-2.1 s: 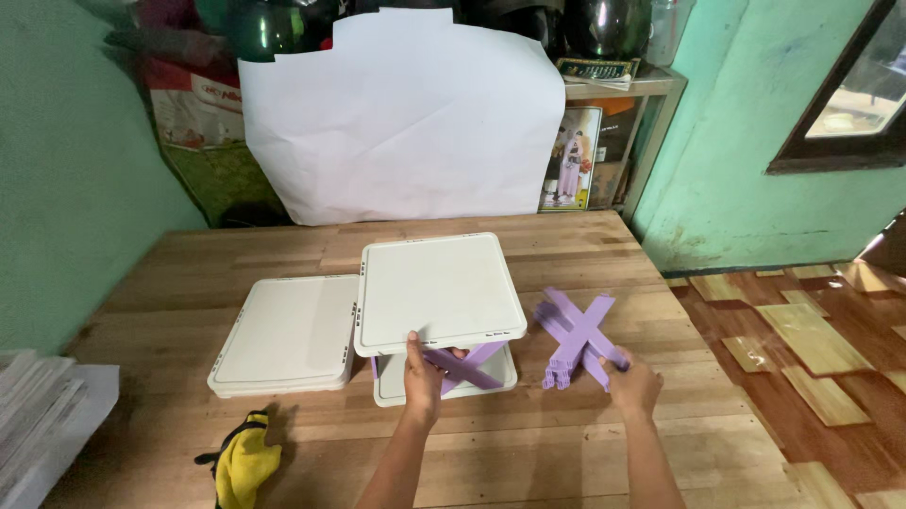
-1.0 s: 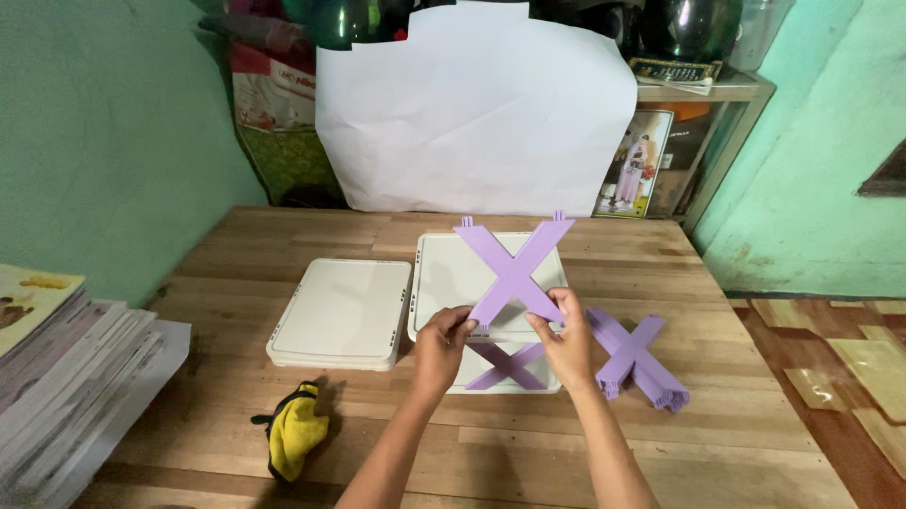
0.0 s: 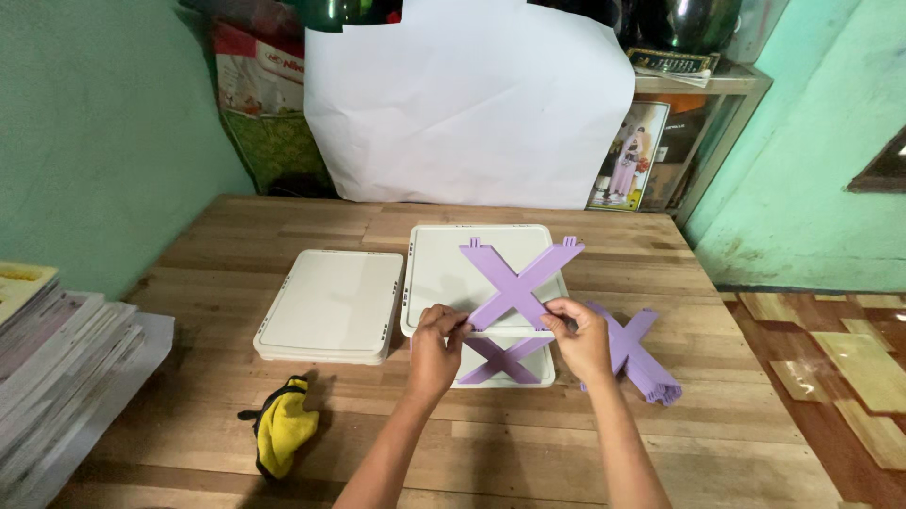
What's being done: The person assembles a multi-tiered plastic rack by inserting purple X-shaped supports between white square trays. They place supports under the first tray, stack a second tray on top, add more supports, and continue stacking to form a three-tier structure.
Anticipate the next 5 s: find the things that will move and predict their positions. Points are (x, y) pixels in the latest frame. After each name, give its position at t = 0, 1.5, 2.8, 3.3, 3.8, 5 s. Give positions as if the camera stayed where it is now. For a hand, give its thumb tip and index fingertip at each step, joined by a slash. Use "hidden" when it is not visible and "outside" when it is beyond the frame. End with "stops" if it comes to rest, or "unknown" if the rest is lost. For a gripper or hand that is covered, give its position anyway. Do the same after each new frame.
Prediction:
purple X-shaped support: (515, 290) (518, 297) (546, 287) (569, 263) (568, 226) (563, 211)
left hand: (468, 326)/(469, 316) (477, 317)/(476, 315) (435, 314)/(436, 305) (481, 343)/(450, 329) (413, 305)/(417, 307) (424, 298)/(431, 298)
right hand: (542, 317)/(545, 309) (557, 321)/(560, 315) (466, 349)/(489, 329) (502, 332)/(519, 315) (560, 312)/(557, 301) (644, 364)/(653, 363)

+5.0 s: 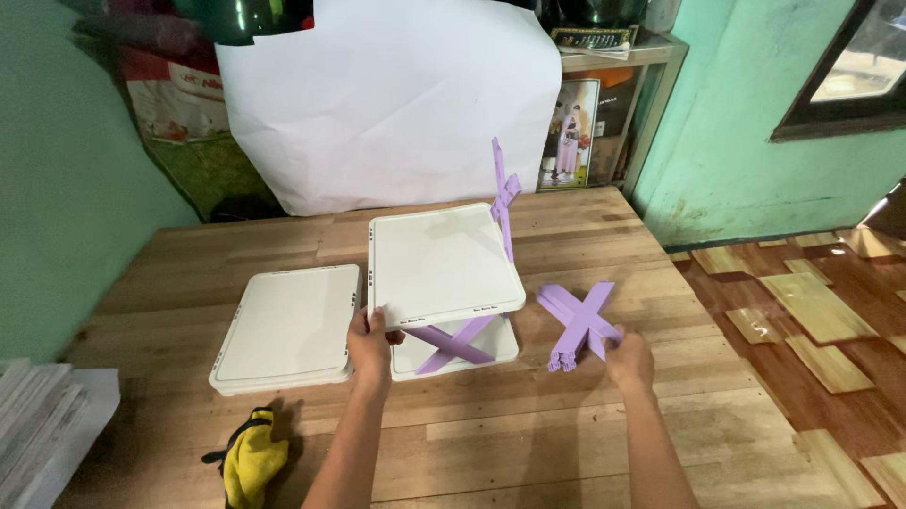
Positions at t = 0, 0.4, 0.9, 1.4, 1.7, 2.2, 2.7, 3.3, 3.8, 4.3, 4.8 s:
purple X-shaped support: (585, 317) (603, 271) (496, 240) (439, 262) (440, 269) (444, 276) stops
left hand: (377, 308)/(385, 307) (378, 308)/(382, 309) (410, 301)/(406, 291) (406, 313)/(405, 302) (403, 314)/(401, 303) (404, 316)/(401, 306) (405, 318)/(402, 309) (402, 321)/(401, 317) (399, 325)/(402, 318) (453, 337)/(439, 337) (487, 284)/(441, 312)
right hand: (606, 338)/(615, 336) (616, 310)/(626, 299) (513, 279)/(532, 255) (468, 294)/(475, 272) (478, 295)/(474, 277) (478, 298)/(475, 283) (479, 301)/(477, 287) (487, 303)/(484, 298) (484, 303)/(483, 297) (501, 288)/(491, 303) (492, 292)/(484, 302)

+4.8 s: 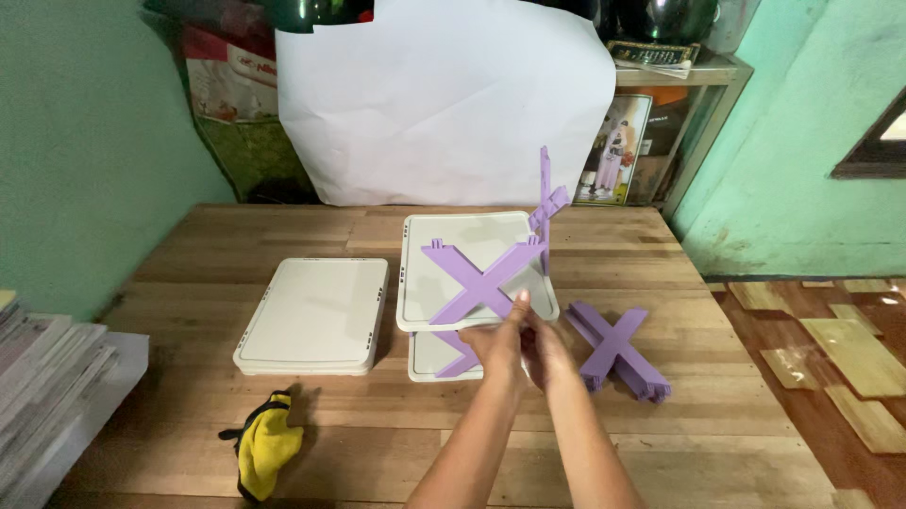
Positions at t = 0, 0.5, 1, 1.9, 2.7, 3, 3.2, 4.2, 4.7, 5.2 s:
white and purple tiered rack: (474, 291) (474, 297) (474, 293) (472, 290) (467, 291) (470, 291) (469, 293) (477, 297) (459, 305) (471, 296)
purple X-shaped support: (546, 208) (546, 208) (546, 208) (546, 208) (546, 208) (546, 208) (546, 208) (540, 202) (471, 190) (451, 186)
purple X-shaped support: (483, 286) (482, 288) (486, 286) (484, 285) (484, 288) (484, 289) (482, 289) (522, 289) (553, 257) (556, 229)
left hand: (526, 294)/(473, 317) (477, 258)/(459, 261) (489, 265)/(481, 288) (413, 294)/(382, 310) (433, 310)/(439, 317) (435, 312)/(437, 320) (433, 311)/(439, 323) (427, 348)/(449, 344) (374, 309)/(352, 312) (399, 319)/(401, 335)
right hand: (526, 302)/(516, 311) (521, 304)/(514, 311) (524, 305)/(519, 309) (534, 296)/(572, 294) (451, 296)/(466, 268) (451, 297)/(465, 268) (450, 299)/(465, 269) (464, 330)/(508, 325) (523, 319)/(533, 302) (585, 300)/(589, 295)

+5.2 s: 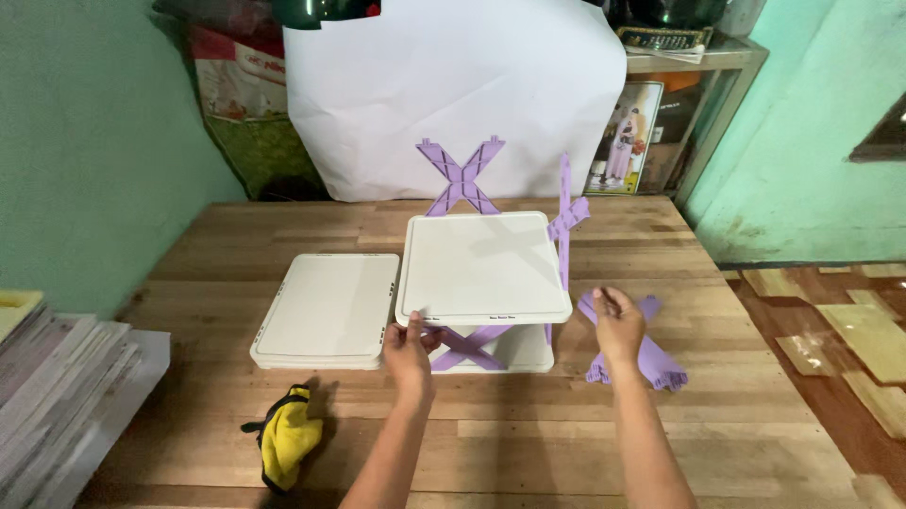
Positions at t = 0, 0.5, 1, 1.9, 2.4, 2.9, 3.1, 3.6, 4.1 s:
purple X-shaped support: (633, 328) (628, 329) (672, 295) (505, 261) (474, 273) (474, 277) stops
left hand: (413, 312)/(416, 327) (422, 318)/(423, 335) (427, 318)/(429, 336) (459, 318)/(456, 289) (430, 316)/(429, 304) (431, 319)/(432, 308) (430, 321)/(430, 312) (426, 323)/(430, 317) (415, 306)/(439, 308)
right hand: (596, 290)/(599, 286) (640, 358)/(658, 358) (667, 330)/(681, 324) (513, 296)/(532, 275) (506, 301)/(505, 282) (505, 305)/(505, 288) (508, 307)/(507, 295) (510, 308)/(510, 298) (466, 292)/(475, 276)

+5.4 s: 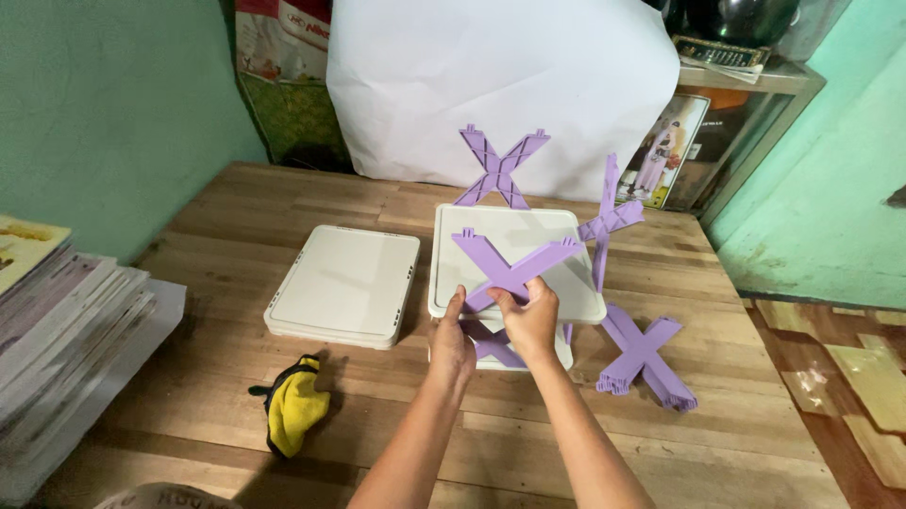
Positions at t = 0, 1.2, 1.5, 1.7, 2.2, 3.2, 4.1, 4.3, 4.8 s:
white and purple tiered rack: (512, 284) (515, 285) (517, 286) (518, 287) (516, 287) (515, 278) (515, 280) (517, 279) (522, 313)
purple X-shaped support: (510, 279) (509, 275) (509, 277) (509, 278) (509, 282) (520, 272) (522, 277) (522, 276) (538, 306)
white square tray: (345, 280) (345, 280) (345, 280) (345, 280) (345, 280) (348, 275) (318, 244) (317, 161) (527, 138)
left hand: (460, 290)/(463, 301) (541, 288)/(500, 269) (543, 290)/(501, 270) (543, 292)/(499, 269) (542, 292)/(497, 271) (361, 321)/(341, 337) (325, 285)/(320, 284) (296, 237)/(298, 233) (424, 200)/(439, 196)
right hand: (489, 289)/(504, 282) (550, 298)/(540, 297) (551, 299)/(545, 296) (552, 302)/(546, 297) (550, 300)/(543, 297) (570, 327)/(600, 321) (521, 306)/(541, 287) (513, 307)/(542, 282) (541, 327)/(554, 300)

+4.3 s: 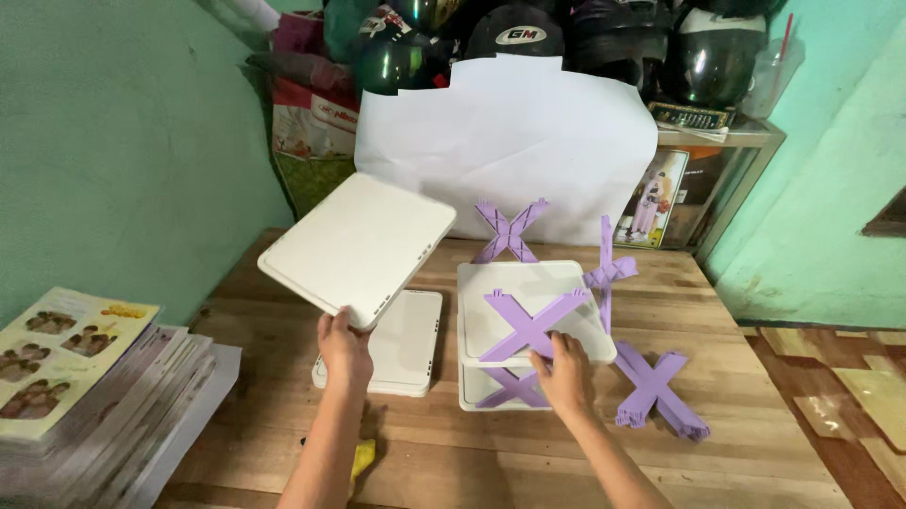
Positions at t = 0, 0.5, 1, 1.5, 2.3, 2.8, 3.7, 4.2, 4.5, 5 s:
white and purple tiered rack: (528, 332) (535, 361) (533, 372) stops
purple X-shaped support: (532, 329) (549, 355) stops
white square tray: (358, 247) (528, 227) (558, 247) (553, 251) (550, 254) stops
left hand: (343, 310)/(343, 306) (450, 278)/(461, 273) (475, 284)/(485, 280) (472, 286)/(482, 281) (472, 286)/(483, 280) (475, 289)/(481, 282) (505, 304)/(503, 303) (516, 308)/(532, 330) (514, 311)/(529, 327) (489, 315)/(518, 316)
right hand: (527, 357)/(550, 333) (553, 373)/(562, 348) (628, 313)/(580, 302) (619, 287)/(579, 284) (609, 289)/(576, 296) (590, 291)/(571, 299) (587, 291)/(571, 301) (577, 302)/(571, 302) (577, 302)/(575, 298) (605, 298)/(570, 299)

